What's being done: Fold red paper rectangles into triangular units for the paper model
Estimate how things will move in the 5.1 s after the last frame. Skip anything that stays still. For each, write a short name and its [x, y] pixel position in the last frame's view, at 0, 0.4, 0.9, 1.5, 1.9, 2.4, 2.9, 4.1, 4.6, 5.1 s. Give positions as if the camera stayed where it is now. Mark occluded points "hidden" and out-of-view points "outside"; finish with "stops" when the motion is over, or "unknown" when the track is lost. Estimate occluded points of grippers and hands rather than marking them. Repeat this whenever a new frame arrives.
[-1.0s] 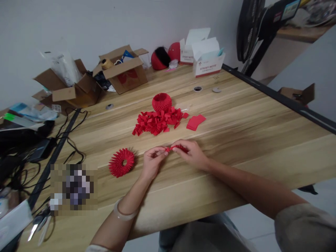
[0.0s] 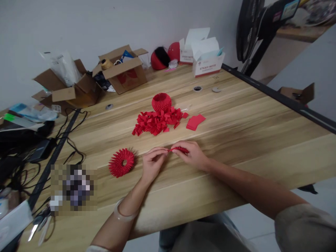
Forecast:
curved strip of red folded paper units: [177, 149] [176, 151] [175, 152] [170, 152] [175, 152] [172, 150] [172, 150] [169, 151] [174, 149] [171, 152]

